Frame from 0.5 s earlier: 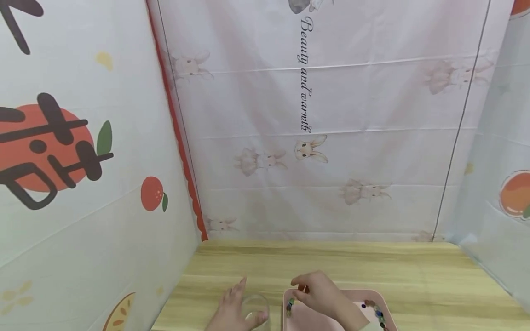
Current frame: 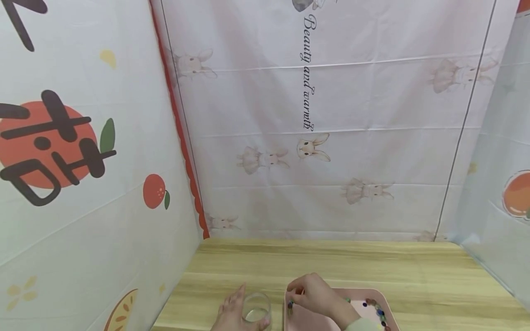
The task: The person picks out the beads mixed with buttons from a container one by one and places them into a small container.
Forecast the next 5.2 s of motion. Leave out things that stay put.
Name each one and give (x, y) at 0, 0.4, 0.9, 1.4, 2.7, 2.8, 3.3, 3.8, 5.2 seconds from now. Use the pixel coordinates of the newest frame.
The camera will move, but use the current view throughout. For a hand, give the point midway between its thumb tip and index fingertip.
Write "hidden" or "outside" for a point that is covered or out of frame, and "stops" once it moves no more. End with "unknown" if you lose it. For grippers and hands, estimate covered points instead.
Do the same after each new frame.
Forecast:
pale green glass bead: (291, 305) (293, 304) hidden hidden (283, 291) (280, 291) (270, 292) (262, 295) (250, 313)
right hand: (284, 294) (286, 310) (287, 311) (286, 315) (277, 292) (275, 293) (266, 293) (257, 294) (280, 286)

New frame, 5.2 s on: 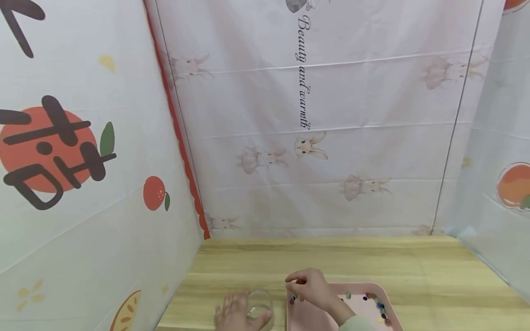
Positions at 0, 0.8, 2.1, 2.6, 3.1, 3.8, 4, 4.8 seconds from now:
clear glass bead: hidden (295, 297) (294, 287) (284, 273) (269, 273) (259, 286) (259, 292) (258, 306)
right hand: (282, 283) (289, 300) (290, 287) (279, 273) (265, 273) (255, 286) (255, 291) (276, 277)

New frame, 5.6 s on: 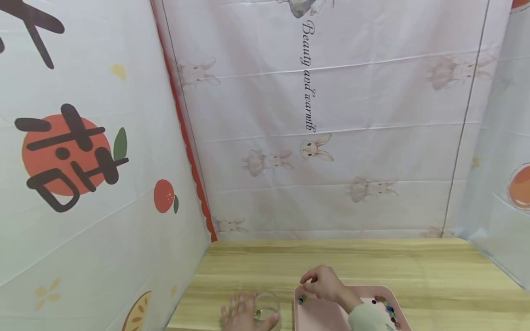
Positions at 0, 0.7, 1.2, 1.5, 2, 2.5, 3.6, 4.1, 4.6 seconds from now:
green glass bead: (304, 297) (304, 297) (304, 297) (304, 297) (304, 297) (302, 289) (273, 284) (267, 292) (266, 298)
right hand: (297, 284) (300, 292) (301, 293) (301, 297) (300, 299) (295, 289) (269, 284) (262, 294) (261, 299)

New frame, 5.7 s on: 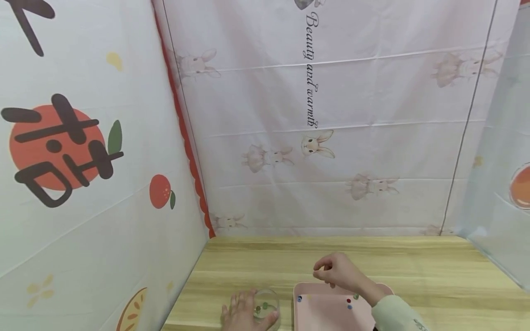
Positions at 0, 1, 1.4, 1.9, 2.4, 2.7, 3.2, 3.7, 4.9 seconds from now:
green glass bead: (355, 295) (355, 295) (355, 295) (356, 296) (359, 298) (354, 292) (339, 276) (320, 271) (276, 292)
right hand: (309, 273) (348, 285) (352, 293) (352, 296) (354, 299) (350, 292) (333, 277) (315, 273) (270, 292)

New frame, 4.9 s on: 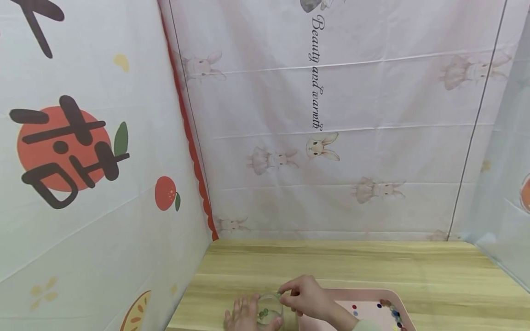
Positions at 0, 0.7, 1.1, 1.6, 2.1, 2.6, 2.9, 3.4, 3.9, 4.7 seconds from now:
green glass bead: (280, 296) (273, 301) (271, 305) (272, 310) stops
right hand: (275, 296) (267, 302) (269, 302) (290, 282) (320, 278) (348, 281) (360, 285) (374, 291) (378, 300) (380, 305)

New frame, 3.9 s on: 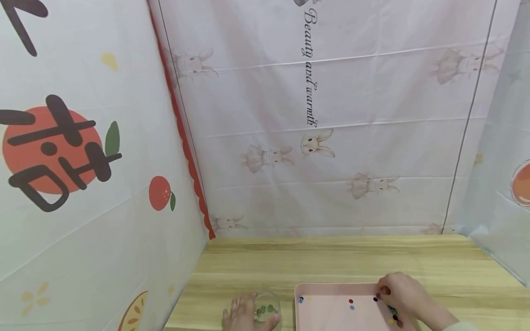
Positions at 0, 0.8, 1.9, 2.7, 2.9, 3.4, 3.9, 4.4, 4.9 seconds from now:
reddish brown glass bead: (379, 295) (382, 295) (352, 271) (317, 268) (308, 271) (292, 273) (280, 282) (271, 291) (269, 297)
right hand: (374, 294) (375, 299) (346, 272) (313, 268) (303, 271) (289, 275) (277, 282) (267, 291) (265, 297)

